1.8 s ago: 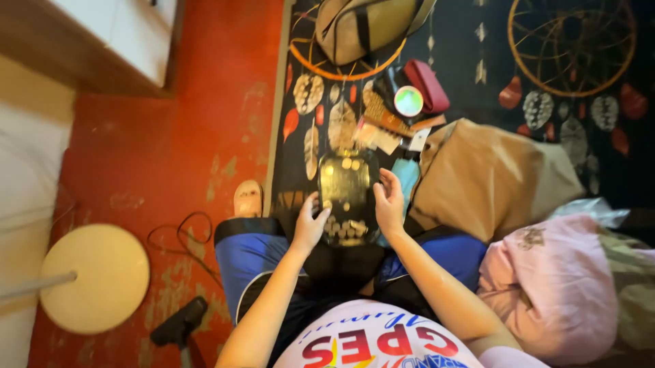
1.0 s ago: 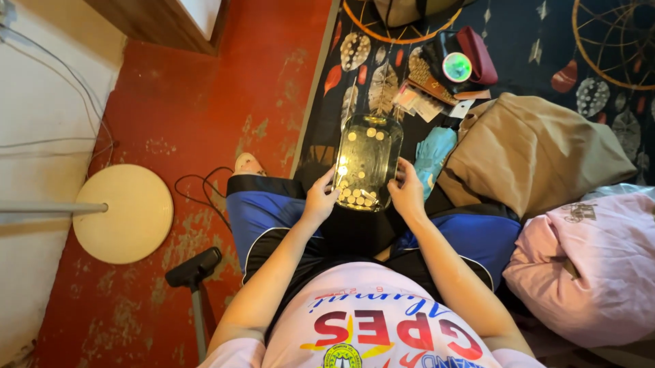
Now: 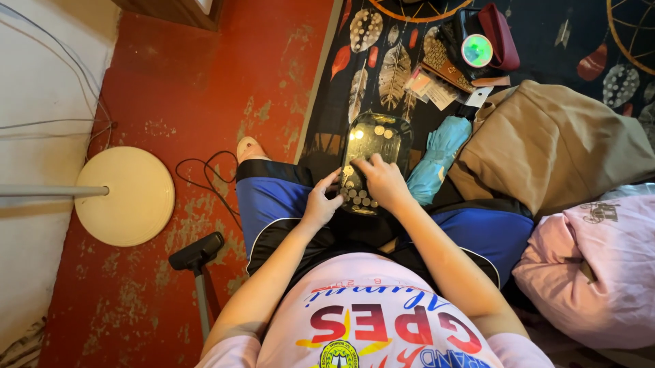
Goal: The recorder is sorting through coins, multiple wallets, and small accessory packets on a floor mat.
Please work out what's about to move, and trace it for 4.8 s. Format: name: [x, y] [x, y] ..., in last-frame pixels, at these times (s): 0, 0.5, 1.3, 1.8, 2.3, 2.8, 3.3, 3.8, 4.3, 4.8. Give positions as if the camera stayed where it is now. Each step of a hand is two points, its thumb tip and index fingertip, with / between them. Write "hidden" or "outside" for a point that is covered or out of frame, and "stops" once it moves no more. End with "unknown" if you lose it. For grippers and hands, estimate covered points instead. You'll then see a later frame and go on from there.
green transparent coin tray: [376, 158] [376, 156] [375, 156] [376, 158] [368, 151] [359, 117] [451, 59] [575, 33] [577, 43] [597, 33]
left hand: [344, 197]/[340, 168] [346, 195]/[340, 169] [348, 196]/[342, 170] [348, 196]/[343, 170] [340, 182]/[337, 161] [334, 152]/[329, 130] [411, 98]/[403, 77] [445, 76]/[447, 65] [497, 59]/[502, 42] [469, 32]/[469, 15]
right hand: [371, 176]/[356, 160] [354, 180]/[352, 175] [365, 171]/[353, 163] [374, 176]/[359, 170] [392, 147]/[392, 142] [390, 149]/[399, 135] [483, 105]/[486, 97] [571, 71]/[576, 75] [567, 81]/[571, 84] [542, 51]/[549, 30]

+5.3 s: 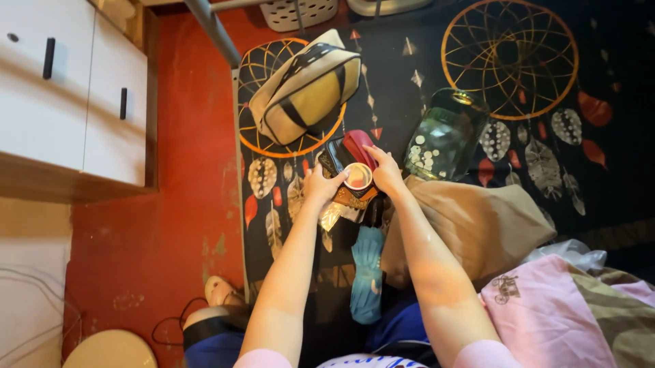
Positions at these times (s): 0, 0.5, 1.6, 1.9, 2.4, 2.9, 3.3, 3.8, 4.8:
light blue folded umbrella: [366, 271] [366, 271] [360, 279] [363, 197] [370, 143] [363, 152] stops
red pouch: [360, 147] [330, 189] [322, 211] [322, 211] [322, 211] [322, 211] [320, 217] [334, 215] [318, 261]
small black pouch: [337, 156] [314, 201] [300, 225] [300, 225] [300, 225] [300, 225] [300, 225] [320, 233] hidden
brown patterned wallet: [351, 195] [329, 241] [301, 284] stops
round pink pocket mirror: [357, 176] [336, 222] [377, 290] stops
clear packet with peach contents: [335, 214] [322, 256] [309, 291] stops
left hand: [349, 172]/[324, 157] [326, 222]/[302, 207] [363, 332]/[342, 296] [372, 239]/[354, 215] [362, 175]/[355, 158] [299, 240]/[300, 228] [292, 256]/[289, 245] [304, 242]/[300, 230] [303, 269]/[303, 251]
right hand: [377, 166]/[364, 145] [356, 208]/[335, 188] [353, 289]/[388, 247] [355, 242]/[381, 207] [369, 183]/[384, 165] [375, 251]/[371, 246] [339, 238]/[336, 223] [347, 263]/[340, 240] [339, 257]/[331, 251]

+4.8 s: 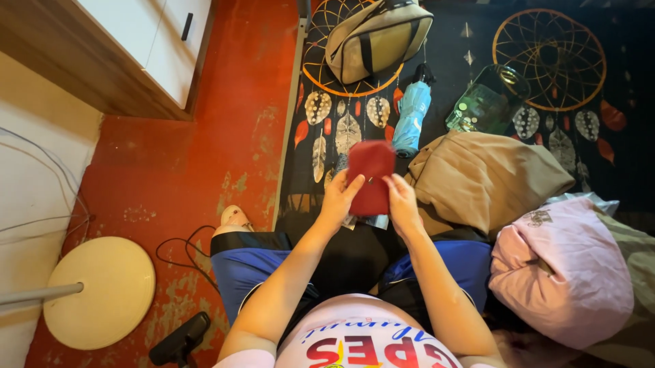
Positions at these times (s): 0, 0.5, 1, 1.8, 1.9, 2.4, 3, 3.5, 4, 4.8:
red pouch: [370, 178] [357, 196] [328, 218] [320, 229] [319, 227] [308, 220] [322, 253] stops
small black pouch: hidden hidden [369, 180] [333, 212] [331, 213] [331, 226] [335, 245] stops
dark gray patterned wallet: [342, 167] [342, 167] [342, 167] [342, 167] [342, 167] [344, 178] [339, 202] [335, 212] [347, 204] [346, 194]
left hand: [359, 178]/[358, 168] [354, 187]/[352, 178] [315, 203]/[317, 201] [320, 221]/[317, 216] [308, 217]/[314, 214] [335, 235]/[302, 222] [329, 197]/[323, 179] [339, 206]/[328, 186] [373, 236]/[329, 189] [317, 209]/[320, 185]
right hand: [388, 180]/[381, 175] [371, 201]/[367, 191] [364, 200]/[373, 193] [343, 210]/[344, 207] [342, 211]/[345, 211] [367, 200]/[360, 173] [374, 196]/[369, 188] [354, 206]/[363, 177] [399, 180]/[390, 179] [427, 180]/[410, 176]

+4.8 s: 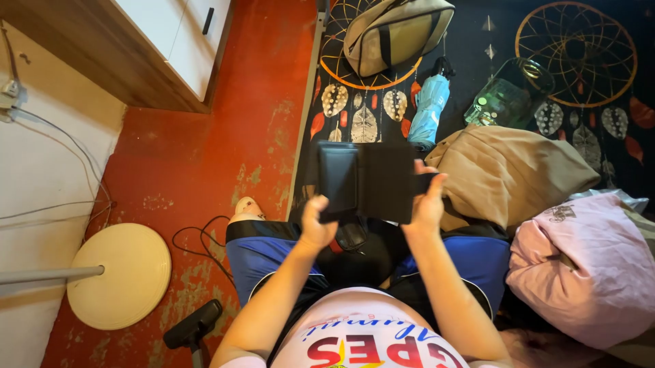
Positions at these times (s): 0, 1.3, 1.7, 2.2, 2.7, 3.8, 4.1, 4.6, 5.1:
dark gray patterned wallet: [364, 182] [371, 186] [373, 186] [385, 176] [365, 175] [362, 187] [358, 184] [356, 184] [347, 166]
left hand: [332, 202]/[335, 178] [344, 192]/[324, 170] [344, 193]/[326, 172] [330, 182]/[329, 165] [384, 205]/[369, 185] [359, 194]/[352, 176] [364, 194]/[350, 172] [361, 196]/[344, 171] [347, 184]/[331, 155]
right hand: [444, 176]/[427, 171] [442, 177]/[426, 173] [447, 176]/[430, 173] [469, 172]/[452, 165] [429, 170]/[407, 159] [392, 176]/[395, 167] [381, 178]/[383, 167] [373, 180]/[375, 173] [364, 165]/[365, 144]

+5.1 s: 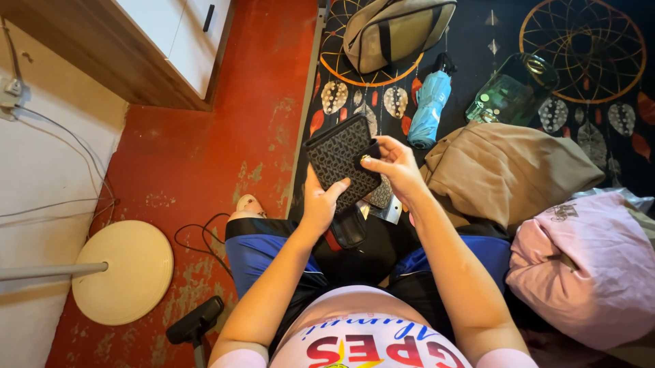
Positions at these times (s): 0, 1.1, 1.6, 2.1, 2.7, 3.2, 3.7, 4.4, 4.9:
dark gray patterned wallet: [343, 164] [361, 231] stops
brown patterned wallet: [380, 194] [363, 173] [355, 179] [349, 179] [374, 172] [366, 179] [364, 184] [376, 176] [362, 186]
left hand: [346, 182]/[331, 152] [350, 198]/[325, 173] [349, 189]/[332, 154] [343, 187]/[333, 158] [330, 171]/[344, 160] [315, 169]/[343, 157] [356, 175]/[326, 151] [356, 189]/[341, 153] [315, 174]/[340, 153]
right hand: [364, 162]/[365, 140] [373, 200]/[375, 175] [370, 208]/[367, 177] [365, 206]/[361, 184] [431, 168]/[410, 160] [376, 205]/[383, 181] [382, 195]/[380, 180] [396, 183]/[398, 171] [394, 186]/[380, 167]

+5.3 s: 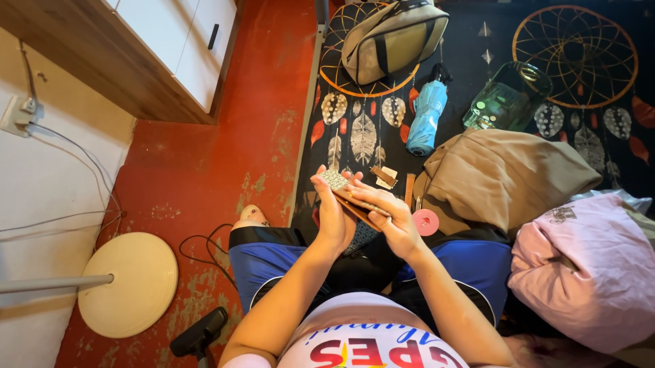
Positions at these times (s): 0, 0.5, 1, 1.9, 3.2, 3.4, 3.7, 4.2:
red pouch: [335, 249] [335, 249] [335, 249] [335, 249] [335, 249] [335, 249] [329, 229] [326, 246]
dark gray patterned wallet: [361, 236] [361, 236] [361, 236] [325, 214] [321, 174] [315, 183] [298, 189] [303, 194]
brown patterned wallet: [350, 196] [347, 199] [348, 192] [349, 218] [315, 201] [303, 200] [285, 206] [291, 211]
left hand: [311, 181]/[328, 164] [303, 185]/[320, 167] [321, 168]/[332, 139] [327, 214]/[318, 208] [303, 191]/[304, 187] [290, 191]/[289, 190] [268, 198]/[271, 193] [275, 202]/[276, 198]
right hand: [370, 213]/[354, 193] [361, 224]/[345, 200] [377, 225]/[358, 195] [361, 209]/[368, 198] [334, 204]/[331, 188] [342, 208]/[353, 192] [348, 232]/[360, 215] [335, 230]/[349, 217]

